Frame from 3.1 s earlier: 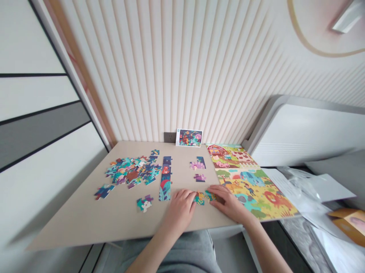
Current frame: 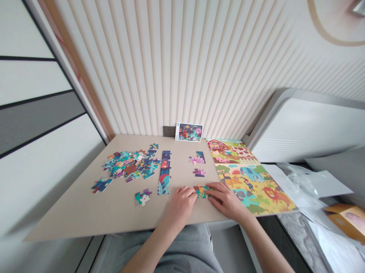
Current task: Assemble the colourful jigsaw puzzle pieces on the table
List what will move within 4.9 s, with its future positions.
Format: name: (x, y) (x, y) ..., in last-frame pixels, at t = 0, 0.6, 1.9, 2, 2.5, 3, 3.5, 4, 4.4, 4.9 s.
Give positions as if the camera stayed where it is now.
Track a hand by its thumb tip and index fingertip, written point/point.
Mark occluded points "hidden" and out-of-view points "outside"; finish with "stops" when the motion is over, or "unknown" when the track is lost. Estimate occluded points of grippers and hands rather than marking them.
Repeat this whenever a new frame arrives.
teal puzzle piece with yellow leaf and brown corner: (200, 192) (200, 193) (196, 193) (195, 192) (197, 194) (193, 195) stops
left hand: (195, 199)/(199, 200) (194, 199)/(198, 200) (189, 199)/(196, 187) (186, 196)/(193, 185) (190, 195)/(196, 189) (190, 196)/(193, 188) (194, 203)/(195, 190) (194, 203)/(196, 191) (194, 202)/(195, 190) (193, 201)/(193, 188)
right hand: (212, 198)/(204, 193) (213, 198)/(206, 189) (213, 197)/(207, 188) (213, 197)/(207, 188) (213, 197)/(207, 188) (216, 193)/(210, 185) stops

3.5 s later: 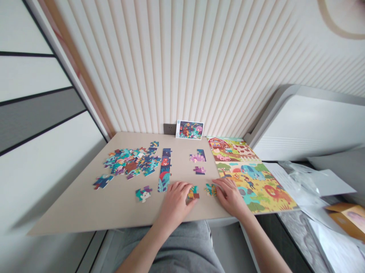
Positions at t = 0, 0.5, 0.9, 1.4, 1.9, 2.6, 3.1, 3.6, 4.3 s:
left hand: (194, 200)/(195, 187) (194, 200)/(196, 188) (194, 199)/(196, 187) (193, 198)/(193, 186) (192, 199)/(195, 186) (193, 198)/(195, 186) (190, 196)/(194, 186) (183, 192)/(192, 186) (149, 196)/(156, 189)
right hand: (219, 189)/(212, 183) (218, 188)/(212, 184) (218, 189)/(212, 184) (218, 189)/(212, 185) (218, 189)/(212, 185) (218, 189)/(212, 185) (218, 189)/(211, 186) (218, 189)/(212, 186) (203, 200)/(193, 192)

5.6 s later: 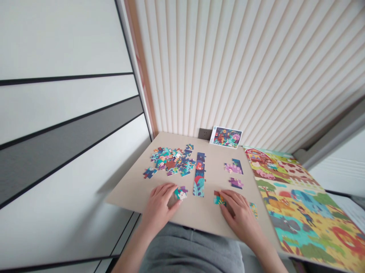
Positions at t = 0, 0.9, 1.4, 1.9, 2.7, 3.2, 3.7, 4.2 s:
left hand: (178, 199)/(180, 187) (176, 198)/(182, 188) (176, 198)/(182, 189) (176, 198)/(181, 188) (176, 199)/(181, 187) (176, 198)/(181, 187) (182, 169)/(184, 164) (190, 155)/(188, 150)

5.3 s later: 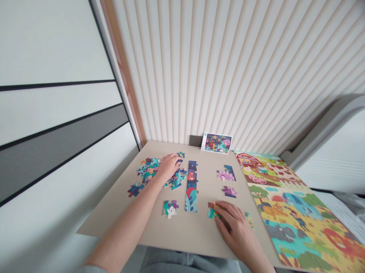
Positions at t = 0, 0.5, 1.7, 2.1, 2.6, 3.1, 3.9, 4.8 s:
dark blue edge puzzle piece: hidden hidden (179, 164) (177, 159) (210, 184) (221, 169) (221, 166) (222, 162)
left hand: (180, 163)/(182, 160) (183, 179)/(184, 172) (177, 162)/(181, 161) (174, 154)/(177, 152) (206, 179)/(210, 178) (203, 178)/(208, 176) (211, 172)/(219, 168) (210, 171)/(222, 163)
right hand: (220, 219)/(213, 209) (220, 219)/(213, 209) (221, 219)/(213, 208) (220, 218)/(213, 208) (221, 204)/(217, 193) (223, 176)/(220, 168) (227, 166)/(222, 163) (226, 163)/(225, 164)

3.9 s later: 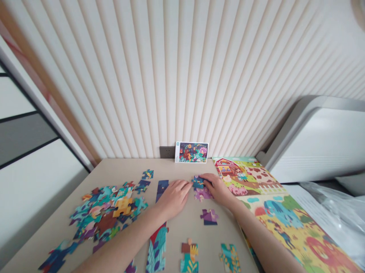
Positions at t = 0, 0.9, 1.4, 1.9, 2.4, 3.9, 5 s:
left hand: (186, 193)/(195, 186) (184, 193)/(197, 181) (187, 192)/(195, 179) (189, 188)/(197, 180) (189, 192)/(193, 191) (192, 202)/(195, 201) (190, 196)/(195, 189)
right hand: (204, 181)/(198, 178) (203, 179)/(202, 179) (201, 182)/(203, 188) (203, 186)/(206, 190) (204, 185)/(200, 181) (199, 187)/(197, 179) (211, 192)/(206, 183)

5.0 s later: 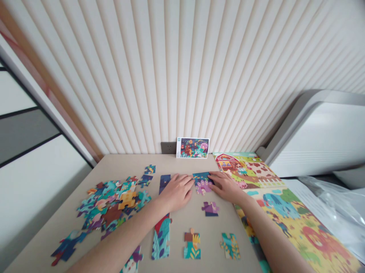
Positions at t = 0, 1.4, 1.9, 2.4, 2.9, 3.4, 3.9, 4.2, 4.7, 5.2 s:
blue puzzle piece with yellow and teal marks: (150, 170) (150, 170) (152, 169) (155, 179) (155, 180) (182, 177) (189, 176) stops
left hand: (192, 190)/(197, 183) (142, 174)/(155, 165) (150, 169)/(153, 168) (154, 171)/(154, 170) (153, 183)/(157, 178) (180, 174)/(175, 179) (189, 184)/(188, 174) (188, 183)/(188, 175) (189, 183)/(189, 174) (192, 181)/(194, 176)
right hand: (212, 186)/(207, 177) (216, 179)/(213, 178) (215, 181)/(211, 181) (215, 182)/(211, 182) (214, 182)/(211, 182) (214, 182)/(210, 183) stops

